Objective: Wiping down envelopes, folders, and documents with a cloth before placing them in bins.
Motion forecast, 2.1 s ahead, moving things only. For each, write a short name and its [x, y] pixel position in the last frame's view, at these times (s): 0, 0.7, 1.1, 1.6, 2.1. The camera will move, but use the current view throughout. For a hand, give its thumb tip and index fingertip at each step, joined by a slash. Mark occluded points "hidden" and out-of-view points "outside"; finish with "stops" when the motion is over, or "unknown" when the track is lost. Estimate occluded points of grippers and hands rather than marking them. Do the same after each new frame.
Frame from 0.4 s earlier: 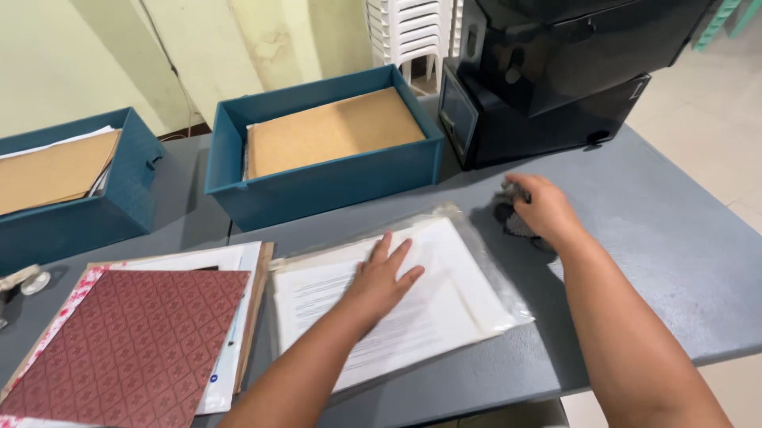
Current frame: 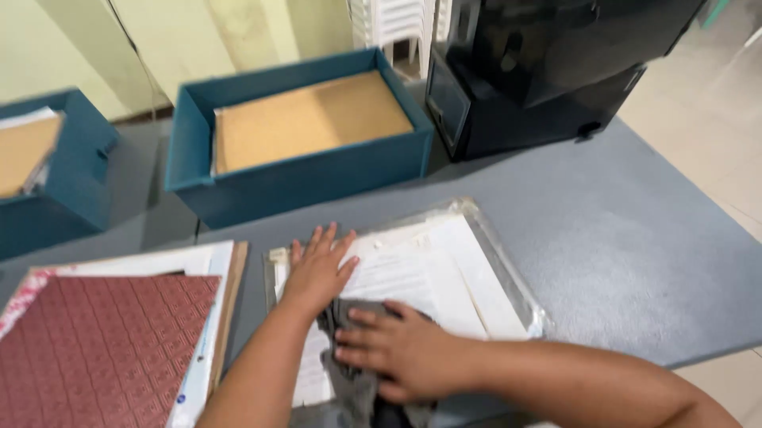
clear plastic envelope with white documents: [405, 297] [357, 237] [402, 267] [401, 276] [401, 277]
dark gray cloth: [375, 366] [520, 186] [581, 157] [410, 245] [411, 250]
left hand: [356, 265]/[352, 240] [309, 189]/[304, 185] [399, 335]/[385, 297] [355, 255]/[335, 226] [359, 259]/[338, 231]
right hand: [391, 395]/[348, 359] [531, 182]/[536, 147] [591, 148]/[608, 120] [423, 253]/[414, 215] [424, 257]/[415, 222]

